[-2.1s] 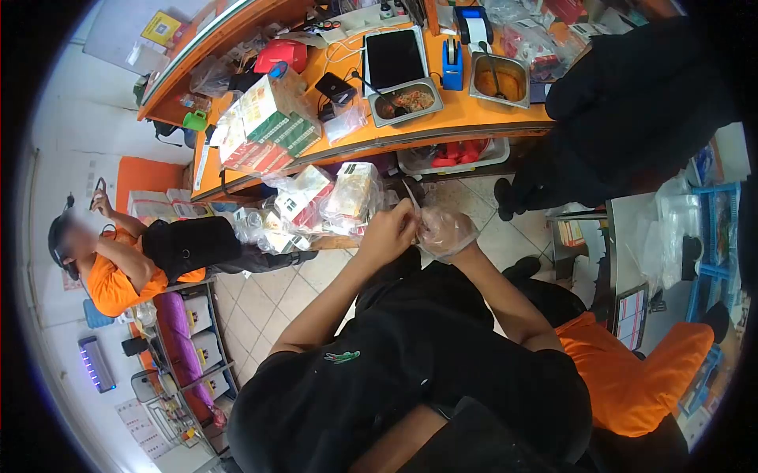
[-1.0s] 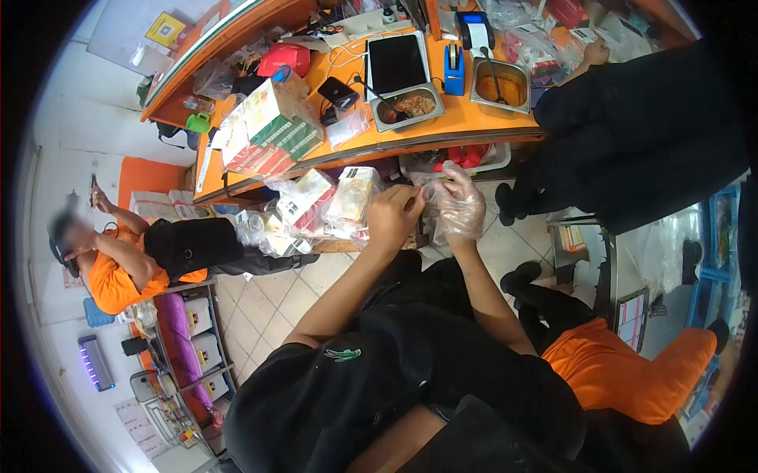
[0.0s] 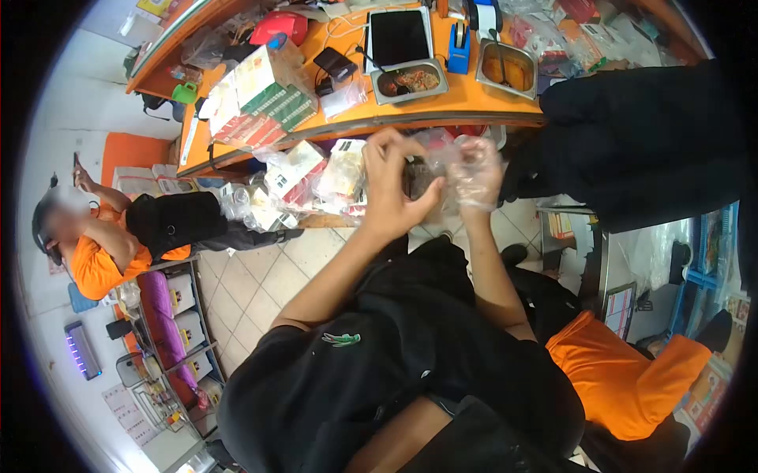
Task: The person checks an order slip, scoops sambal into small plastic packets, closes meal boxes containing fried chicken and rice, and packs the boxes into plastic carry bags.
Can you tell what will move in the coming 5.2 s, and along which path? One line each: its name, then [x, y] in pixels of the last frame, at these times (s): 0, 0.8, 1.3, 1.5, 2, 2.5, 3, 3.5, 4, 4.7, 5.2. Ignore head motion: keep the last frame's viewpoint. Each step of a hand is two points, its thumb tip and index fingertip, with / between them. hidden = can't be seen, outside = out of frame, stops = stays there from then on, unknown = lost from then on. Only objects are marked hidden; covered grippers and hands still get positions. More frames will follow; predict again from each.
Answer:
small clear plastic sambal packet: [434, 154] [346, 139] [314, 119] [330, 123] [371, 118] [376, 117] [376, 117] [378, 116] [376, 118] [358, 109] [373, 74]
black long-handled spoon: [383, 72] [383, 72] [383, 72] [392, 69] [417, 62] [411, 77] [412, 80] [408, 74] [412, 81] [426, 69] [428, 51]
left hand: [428, 174]/[417, 152] [343, 135]/[358, 135] [317, 127]/[328, 119] [328, 119]/[334, 116] [373, 112]/[373, 112] [380, 106]/[379, 108] [380, 107]/[380, 109] [382, 106]/[380, 108] [382, 106]/[380, 109] [365, 101]/[360, 102] [382, 75]/[374, 70]
right hand: [442, 152]/[460, 139] [359, 146]/[352, 127] [325, 118]/[314, 114] [361, 56]/[366, 47] [421, 57]/[421, 60] [413, 67]/[412, 73] [409, 71]/[409, 81] [411, 71]/[409, 70] [411, 73]/[410, 80] [443, 50]/[438, 60] [453, 31]/[445, 39]

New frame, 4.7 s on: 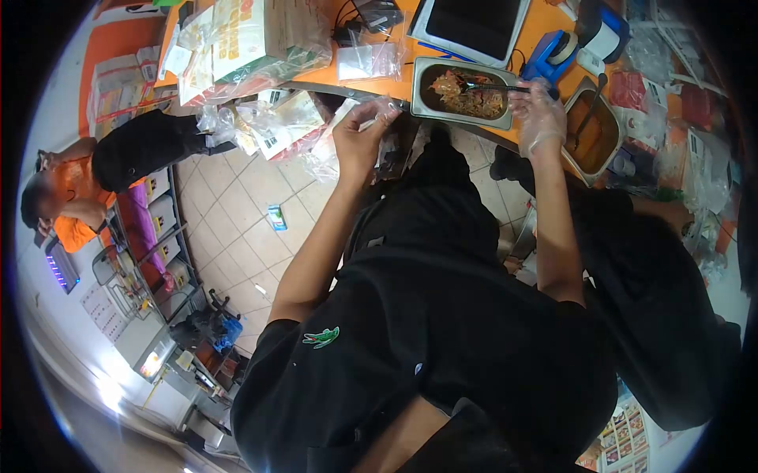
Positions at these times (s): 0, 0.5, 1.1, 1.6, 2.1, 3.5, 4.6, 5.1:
small clear plastic sambal packet: [384, 118] [423, 90] [434, 90] [442, 67] [439, 86] [432, 53] [230, 352] [262, 381]
black long-handled spoon: [497, 88] [517, 80] [520, 75] [527, 73] [497, 146] [565, 155] hidden hidden
left hand: [396, 114]/[389, 103] [435, 100]/[426, 81] [451, 107]/[432, 77] [439, 85]/[424, 48] [404, 61]/[422, 71] [421, 75]/[416, 51] [240, 356]/[237, 353] [267, 386]/[266, 385]
right hand: [535, 82]/[520, 83] [567, 81]/[549, 78] [557, 61]/[540, 66] [580, 65]/[552, 66] [538, 173]/[525, 155] [604, 179]/[592, 158] [223, 350]/[228, 349] [263, 382]/[259, 377]

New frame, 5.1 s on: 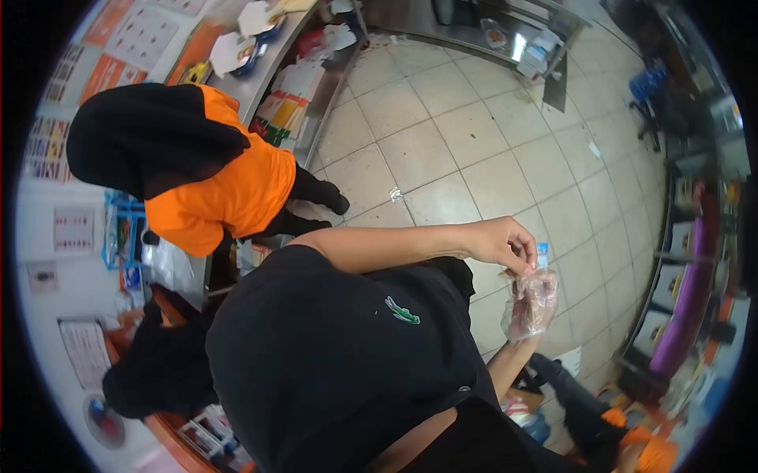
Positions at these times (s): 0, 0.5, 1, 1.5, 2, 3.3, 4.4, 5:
small clear plastic sambal packet: [532, 279] [492, 131] [391, 62] [356, 26] [317, 6] [261, 24] [238, 57] [205, 79]
large orange meal box with chicken and rice: [237, 54] [237, 54] [237, 54] [237, 54] [237, 54] [237, 54] [237, 49] [208, 71]
left hand: [528, 266]/[530, 263] [465, 139]/[466, 105] [388, 50]/[382, 50] [331, 7]/[331, 7] outside [266, 40]/[263, 44] [234, 72]/[238, 75] [203, 95]/[209, 99]
right hand: [534, 271]/[542, 274] [501, 113]/[502, 111] [389, 31]/[384, 25] outside outside [245, 14]/[243, 14] [261, 67]/[255, 74] [266, 36]/[257, 35]

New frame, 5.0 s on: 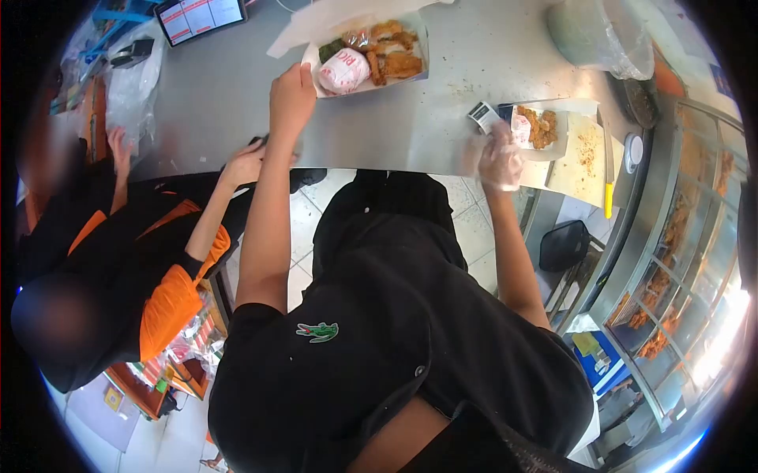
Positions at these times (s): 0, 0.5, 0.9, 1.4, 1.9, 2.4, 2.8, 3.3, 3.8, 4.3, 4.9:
small clear plastic sambal packet: [358, 39] [365, 64] [318, 63] [253, 69] [233, 63] [233, 63] [241, 63] [251, 63] [207, 78] stops
large orange meal box with chicken and rice: [368, 57] [375, 84] [327, 79] [259, 79] [212, 77] [212, 77] [212, 77] [261, 77] [215, 91] stops
white paper order slip: [483, 118] [475, 142] [436, 127] [338, 94] [280, 110] [280, 110] [280, 110] [270, 114] [222, 130] [215, 135] [217, 139]
left hand: [308, 64]/[309, 77] [314, 86]/[314, 98] [274, 86]/[275, 94] [225, 97]/[231, 102] [231, 128]/[230, 127] [297, 51]/[291, 29] [251, 22]/outside [221, 91]/[224, 100] [179, 100]/[182, 112] [198, 143]/[204, 135] [213, 149]/[216, 134]
right hand: [490, 142]/[496, 120] [485, 133]/[493, 133] [449, 109]/[452, 103] [351, 78]/[355, 76] [333, 87]/[347, 81] [284, 62]/[323, 43] [296, 4]/outside [272, 113]/[286, 110] [224, 126]/[229, 138] [224, 137]/[228, 151] [227, 129]/[230, 126]

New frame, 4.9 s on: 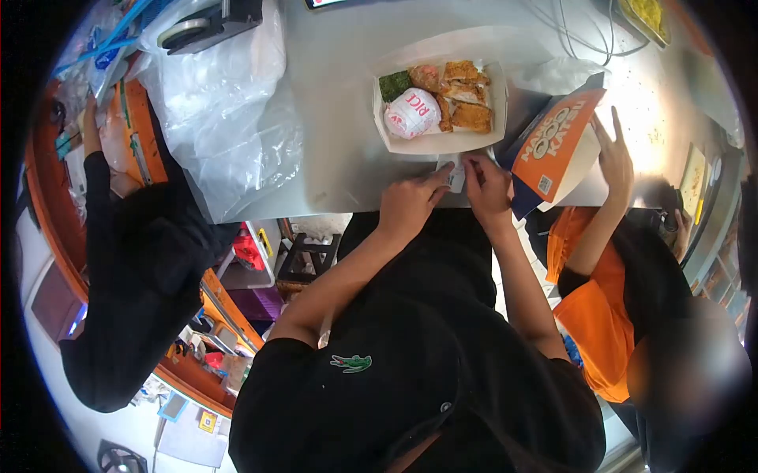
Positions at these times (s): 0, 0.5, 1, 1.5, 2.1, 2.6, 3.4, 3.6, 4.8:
small clear plastic sambal packet: [425, 77] [425, 77] [425, 77] [398, 84] [358, 95] [358, 95] [358, 95] hidden hidden
large orange meal box with chicken and rice: [438, 103] [438, 103] [438, 103] [415, 108] [372, 118] [366, 115] [374, 119] [380, 120] [387, 117]
white paper order slip: [451, 173] [451, 171] [448, 170] [424, 176] [405, 178] stops
left hand: [448, 188]/[452, 167] [440, 193]/[445, 177] [410, 167]/[404, 165] [347, 127]/[348, 144] [294, 102]/[294, 81] [289, 86]/[297, 72] [299, 115]/[283, 105] [300, 146]/[293, 143] [383, 159]/[361, 129]
right hand: [467, 161]/[468, 156] [467, 157]/[467, 149] [464, 166]/[470, 153] [442, 179]/[428, 157] [422, 66]/[447, 51] [409, 52]/[409, 35] [453, 81]/[451, 59] [469, 109]/[462, 81] [418, 134]/[410, 104]

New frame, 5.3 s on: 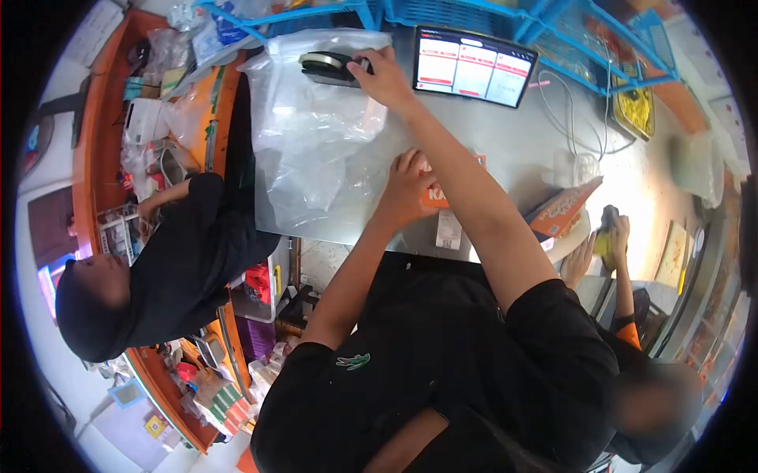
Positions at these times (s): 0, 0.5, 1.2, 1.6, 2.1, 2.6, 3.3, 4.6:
left hand: [443, 202]/[443, 177] [439, 204]/[436, 184] [439, 200]/[431, 186] [451, 199]/[433, 186] [372, 172]/[369, 162] [369, 172]/[366, 161] [369, 172]/[366, 161] [427, 201]/[429, 164]
right hand: [350, 66]/[360, 56] [380, 80]/[383, 87] [453, 200]/[449, 214] [479, 204]/[489, 207] [494, 95]/[498, 85] [493, 96]/[500, 81] [482, 100]/[489, 89] [517, 164]/[517, 160]

